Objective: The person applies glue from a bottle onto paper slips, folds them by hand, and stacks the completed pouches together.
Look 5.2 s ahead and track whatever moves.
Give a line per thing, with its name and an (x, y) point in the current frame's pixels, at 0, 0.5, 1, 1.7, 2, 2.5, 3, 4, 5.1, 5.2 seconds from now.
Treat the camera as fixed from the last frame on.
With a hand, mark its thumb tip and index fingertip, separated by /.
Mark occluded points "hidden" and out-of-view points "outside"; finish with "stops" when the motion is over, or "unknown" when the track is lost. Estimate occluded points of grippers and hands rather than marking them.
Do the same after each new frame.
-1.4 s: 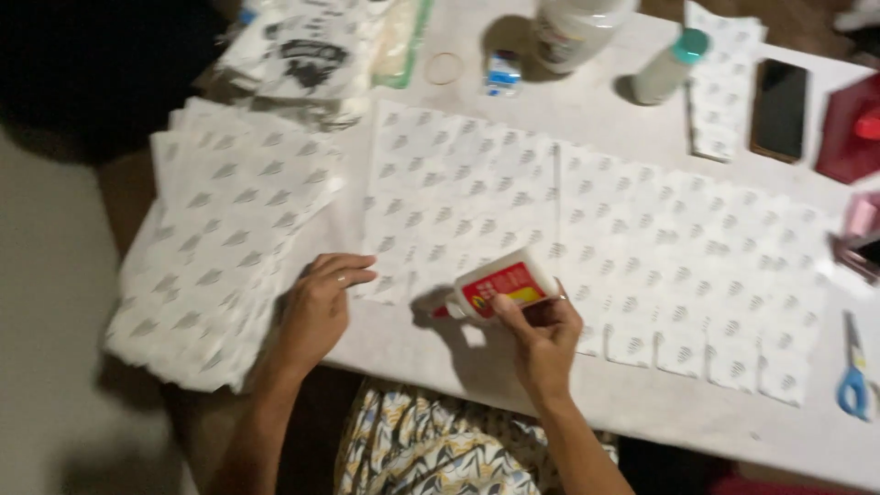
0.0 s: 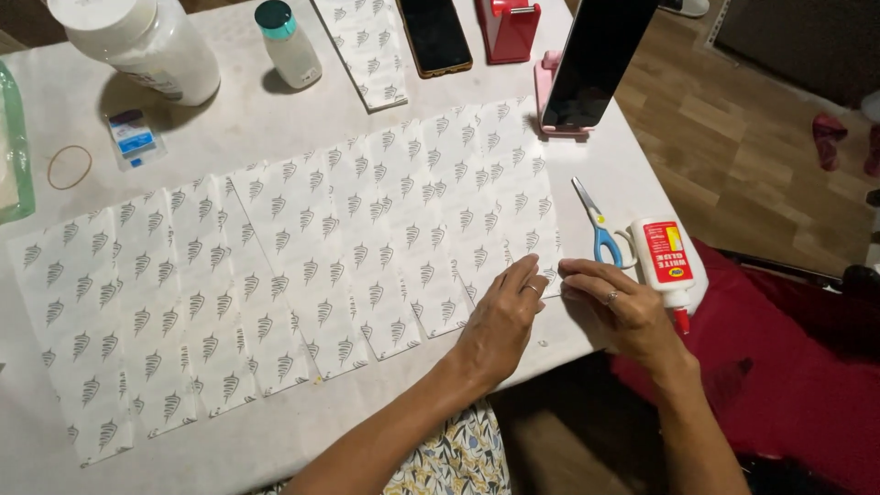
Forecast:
left hand: (537, 305)/(541, 282) (543, 300)/(540, 285) (542, 299)/(535, 296) (534, 289)/(527, 289) (526, 289)/(528, 285) (532, 289)/(528, 275) (535, 289)/(531, 277) (490, 324)/(489, 314) (479, 311)/(474, 304) (473, 314)/(473, 304)
right hand: (575, 292)/(562, 285) (570, 288)/(560, 287) (567, 284)/(561, 286) (547, 280)/(565, 258) (564, 270)/(566, 261) (544, 277)/(566, 259) (556, 273)/(565, 262) (509, 313)/(502, 307) (493, 300)/(509, 287) (500, 297)/(512, 287)

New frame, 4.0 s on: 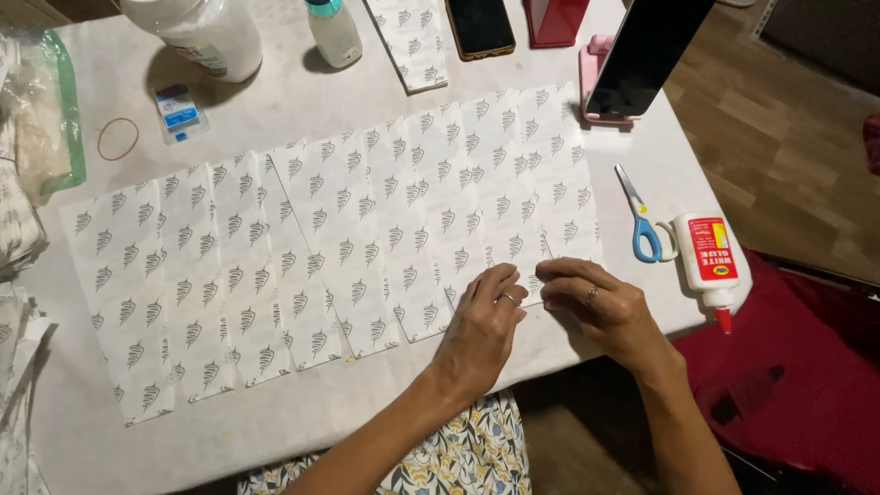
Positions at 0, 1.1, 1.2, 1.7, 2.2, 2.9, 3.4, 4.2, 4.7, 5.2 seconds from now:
left hand: (523, 310)/(523, 299) (514, 296)/(510, 288) (507, 298)/(509, 288) (515, 295)/(511, 288) (513, 296)/(512, 289) (466, 332)/(469, 309) (475, 326)/(469, 319) (464, 312)/(454, 308) (481, 311)/(462, 303) (463, 315)/(466, 308)
right hand: (546, 299)/(539, 293) (530, 285)/(547, 273) (536, 283)/(550, 273) (542, 284)/(544, 277) (541, 275)/(545, 275) (500, 323)/(492, 299) (503, 313)/(494, 313) (475, 301)/(494, 292) (486, 299)/(490, 295) (488, 296)/(489, 293)

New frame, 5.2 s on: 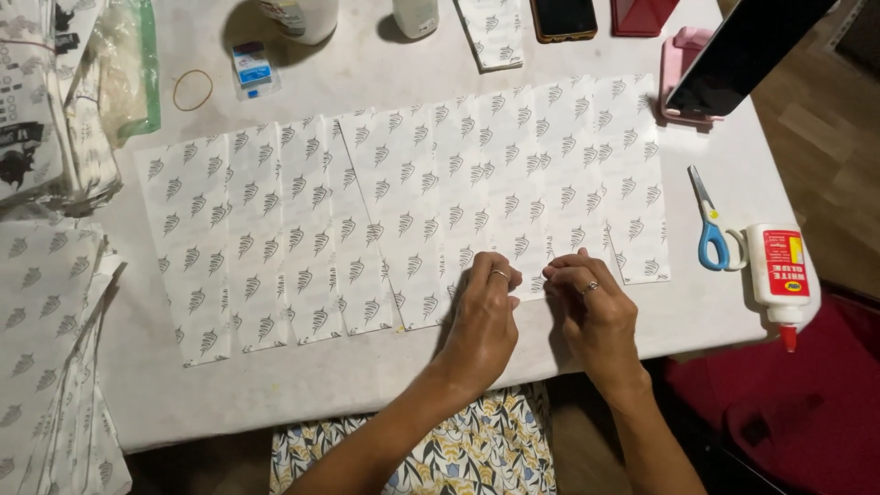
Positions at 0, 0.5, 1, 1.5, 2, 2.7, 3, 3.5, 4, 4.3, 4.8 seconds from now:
left hand: (515, 300)/(519, 294) (466, 327)/(464, 302) (465, 317)/(463, 308) (465, 307)/(452, 305) (488, 305)/(465, 298) (448, 320)/(467, 302) (409, 341)/(410, 315) (403, 328)/(404, 320) (410, 316)/(400, 316) (401, 321)/(396, 315) (413, 317)/(409, 304)
right hand: (545, 284)/(548, 281) (498, 321)/(488, 302) (501, 316)/(492, 303) (482, 297)/(494, 291) (488, 296)/(493, 293) (501, 301)/(490, 287) (444, 333)/(426, 315) (445, 332)/(437, 311) (433, 312)/(442, 309) stops

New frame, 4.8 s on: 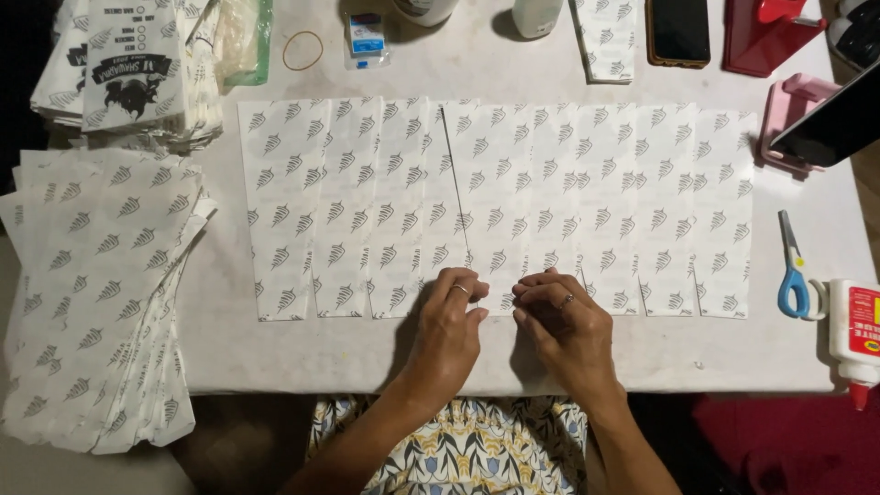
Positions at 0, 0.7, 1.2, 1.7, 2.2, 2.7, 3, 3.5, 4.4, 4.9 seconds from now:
left hand: (487, 311)/(486, 298) (439, 323)/(443, 302) (433, 322)/(425, 305) (429, 311)/(424, 314) (432, 306)/(423, 292) (447, 304)/(434, 291) (426, 307)/(429, 291) (380, 323)/(378, 301) (372, 307)/(369, 309) (368, 308)/(367, 296)
right hand: (513, 312)/(520, 304) (492, 324)/(493, 295) (469, 331)/(462, 305) (484, 330)/(465, 304) (442, 303)/(462, 291) (462, 310)/(464, 289) (441, 307)/(460, 293) (418, 327)/(408, 302) (417, 318)/(408, 301) (389, 307)/(405, 299)

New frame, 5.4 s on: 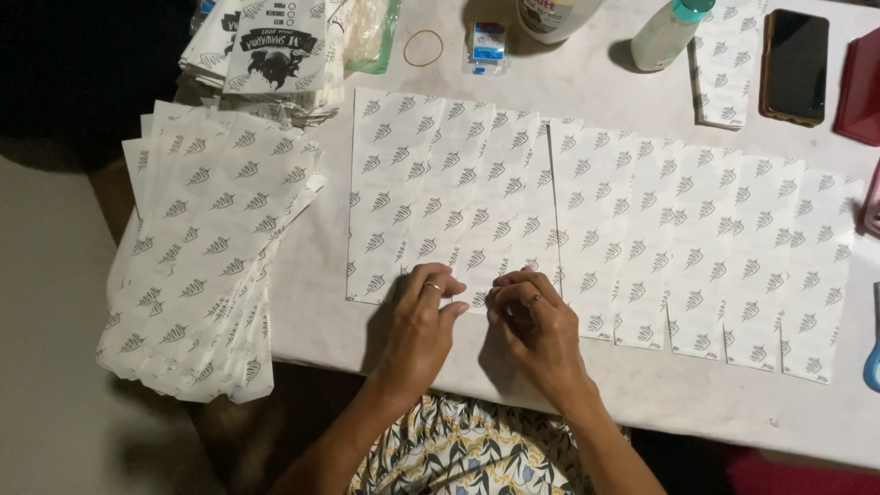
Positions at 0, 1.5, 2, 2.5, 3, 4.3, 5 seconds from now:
left hand: (466, 307)/(457, 293) (403, 309)/(395, 305) (411, 295)/(402, 285) (432, 301)/(411, 283) (396, 296)/(407, 276) (356, 287)/(339, 288) (354, 280)/(335, 272)
right hand: (487, 313)/(498, 306) (439, 312)/(432, 297) (428, 297)/(435, 288) (438, 295)/(433, 291) (446, 301)/(434, 282) (383, 293)/(391, 291) (384, 286)/(389, 282)

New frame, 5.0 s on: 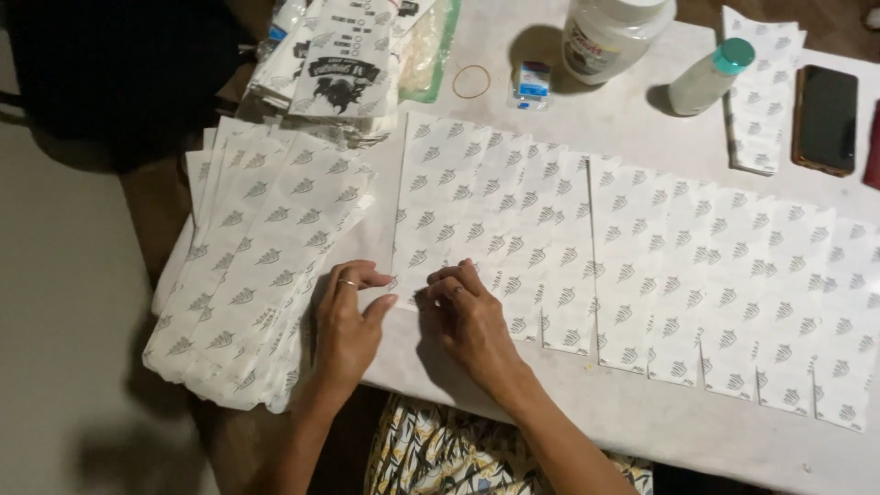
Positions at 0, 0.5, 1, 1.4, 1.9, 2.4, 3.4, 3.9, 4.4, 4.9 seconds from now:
batch of leaf-printed paper pouches: (627, 264) (627, 264) (627, 264) (627, 264) (627, 264) (627, 264) (605, 263) (581, 260) (601, 268) (570, 261)
left hand: (394, 297)/(378, 288) (403, 324)/(409, 307) (427, 376)/(448, 375) (400, 377)/(417, 374) (390, 385)/(383, 381) (358, 383)/(385, 377) (586, 313)/(544, 246) (601, 278)/(543, 229) (620, 304)/(582, 257) (565, 216)/(518, 241)
right hand: (423, 305)/(428, 301) (440, 361)/(441, 313) (522, 429)/(538, 405) (634, 438)/(633, 437) (675, 478)/(698, 455) (671, 463)/(659, 455) (639, 322)/(701, 292) (626, 293)/(665, 290) (600, 309)/(637, 280) (630, 320)/(662, 246)

